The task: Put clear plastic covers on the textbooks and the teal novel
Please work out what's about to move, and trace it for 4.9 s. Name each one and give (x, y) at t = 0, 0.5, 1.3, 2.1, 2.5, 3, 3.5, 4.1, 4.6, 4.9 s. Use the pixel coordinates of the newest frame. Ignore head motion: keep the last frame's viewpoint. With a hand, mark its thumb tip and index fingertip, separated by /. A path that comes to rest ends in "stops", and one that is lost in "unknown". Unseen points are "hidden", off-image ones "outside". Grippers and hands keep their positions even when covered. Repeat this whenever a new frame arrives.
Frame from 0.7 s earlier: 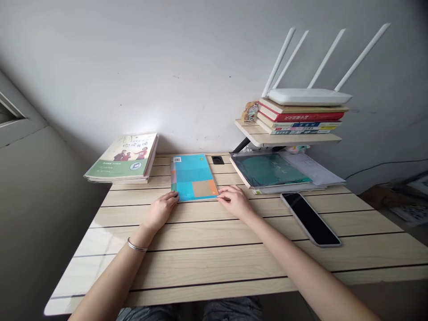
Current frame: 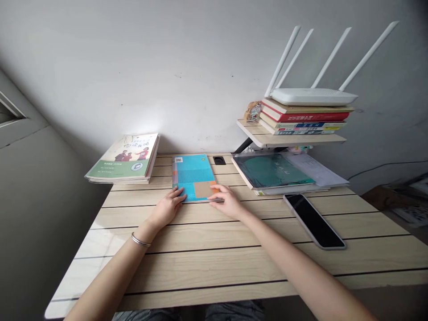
blue math textbook in clear cover: (195, 177) (195, 177) (194, 179) (198, 180) (229, 168) (195, 189) (195, 185) stops
left hand: (181, 203)/(186, 197) (180, 179)/(176, 182) (186, 208)/(195, 200) (187, 176)/(182, 172) (183, 171)/(179, 173) (172, 185)/(177, 187) (187, 200)/(184, 186) (189, 213)/(192, 214) (174, 215)/(178, 214) (174, 215)/(179, 212)
right hand: (210, 199)/(209, 198) (208, 179)/(213, 183) (205, 205)/(207, 205) (207, 183)/(211, 177) (231, 165)/(231, 161) (217, 184)/(208, 185) (211, 184)/(208, 178) (193, 215)/(191, 215) (220, 210)/(219, 211) (225, 211)/(220, 211)

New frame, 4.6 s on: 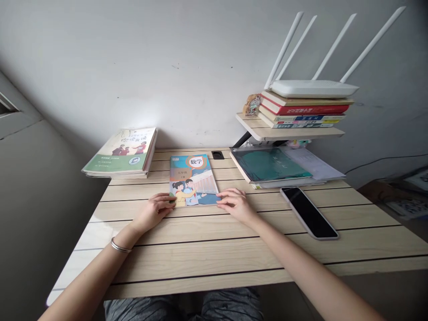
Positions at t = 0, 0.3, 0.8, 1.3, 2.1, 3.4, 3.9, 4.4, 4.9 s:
left hand: (172, 208)/(176, 207) (172, 208)/(177, 205) (168, 205)/(172, 204) (175, 188)/(175, 187) (174, 168)/(176, 163) (174, 197)/(178, 196) (169, 195)/(173, 193) (166, 194)/(171, 194) (165, 193)/(170, 193)
right hand: (218, 203)/(217, 205) (222, 204)/(217, 205) (226, 200)/(221, 200) (214, 192)/(217, 189) (209, 165)/(212, 165) (194, 195)/(192, 196) (228, 189)/(223, 190) (180, 200)/(181, 195) (217, 192)/(217, 190)

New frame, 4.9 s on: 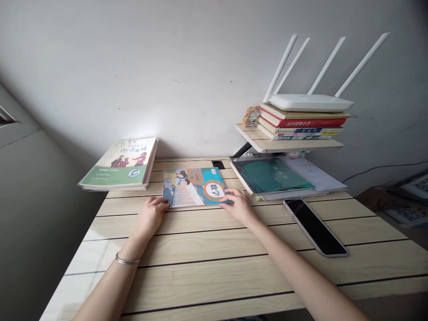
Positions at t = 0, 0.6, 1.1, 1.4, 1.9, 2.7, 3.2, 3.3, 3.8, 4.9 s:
blue math textbook in clear cover: (195, 187) (197, 188) (197, 185) (196, 189) (195, 186) (195, 186) (196, 186) (196, 186) (196, 186) (198, 204)
left hand: (165, 206)/(170, 206) (160, 200)/(167, 197) (169, 189)/(169, 180) (177, 190)/(174, 180) (175, 203)/(178, 199) (175, 215)/(178, 218) (175, 215)/(178, 218) (175, 215)/(177, 219) (172, 207)/(170, 205) (190, 179)/(188, 183)
right hand: (219, 204)/(218, 202) (224, 212)/(221, 213) (218, 177)/(219, 174) (216, 191)/(221, 195) (215, 196)/(219, 197) (208, 212)/(205, 212) (223, 211)/(220, 210) (223, 211)/(221, 211) (217, 197)/(218, 198) (214, 172)/(212, 169)

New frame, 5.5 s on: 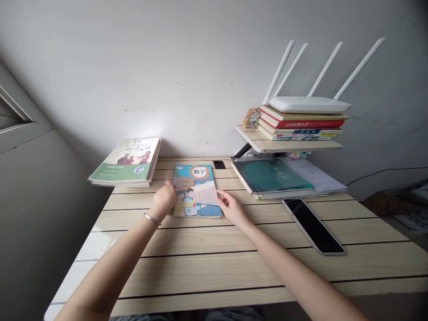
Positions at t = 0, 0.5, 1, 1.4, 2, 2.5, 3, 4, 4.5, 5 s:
blue math textbook in clear cover: (195, 189) (194, 189) (196, 189) (198, 192) (162, 156) (128, 158) (127, 160) stops
left hand: (174, 187)/(168, 185) (168, 193)/(169, 195) (176, 196)/(176, 196) (176, 201)/(178, 198) (126, 161)/(132, 162) (100, 164)/(103, 164) (96, 168)/(100, 167) (106, 186)/(104, 176) (104, 185)/(103, 177) (104, 185)/(100, 172)
right hand: (217, 198)/(216, 192) (218, 198)/(217, 197) (213, 199)/(214, 202) (215, 204)/(214, 204) (179, 166)/(180, 169) (140, 163)/(143, 167) (141, 166)/(149, 162) (143, 179)/(147, 166) (143, 185)/(144, 169) (143, 183)/(143, 170)

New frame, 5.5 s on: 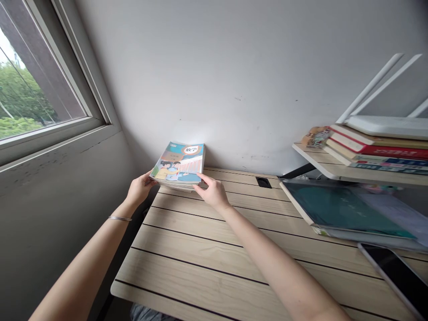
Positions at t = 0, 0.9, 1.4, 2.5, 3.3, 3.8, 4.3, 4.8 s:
clear plastic book cover: (343, 209) (343, 209) (343, 209) (343, 209) (343, 209) (341, 203) (341, 204) (278, 212)
left hand: (157, 181)/(157, 171) (158, 182)/(156, 170) (157, 179)/(156, 170) (156, 169)/(158, 174) (233, 227)/(233, 215) (231, 225)/(232, 215) (230, 225)/(232, 216) (229, 224)/(231, 208)
right hand: (196, 185)/(195, 174) (195, 192)/(194, 174) (192, 194)/(195, 173) (196, 194)/(193, 176) (246, 243)/(239, 236) (311, 219)/(313, 205) (330, 220)/(318, 217) (302, 234)/(289, 235)

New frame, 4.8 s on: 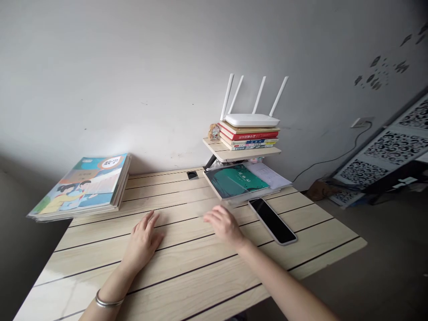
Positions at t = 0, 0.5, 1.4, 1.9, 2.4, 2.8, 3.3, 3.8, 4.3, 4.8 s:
clear plastic book cover: (199, 203) (183, 224) (181, 231) (177, 240) (172, 241) (172, 241) (153, 251) (152, 262) (154, 262) (146, 249)
teal novel: (235, 181) (235, 181) (235, 181) (235, 181) (237, 179) (236, 180) (219, 218) (224, 227) (223, 231) (265, 222)
left hand: (160, 233)/(160, 216) (174, 248)/(178, 239) (175, 242)/(171, 250) (164, 248)/(164, 253) (166, 258)/(167, 262) (164, 254)/(164, 263) (130, 247)/(128, 255) (134, 287)/(138, 271) (146, 295)/(157, 265) (149, 260)/(157, 236)
right hand: (210, 217)/(204, 221) (208, 245)/(204, 253) (213, 228)/(212, 230) (210, 228)/(209, 223) (220, 194)/(221, 192) (232, 187)/(232, 187) (247, 250)/(234, 245) (247, 226)/(245, 224) (231, 222)/(229, 217) (272, 207)/(267, 201)

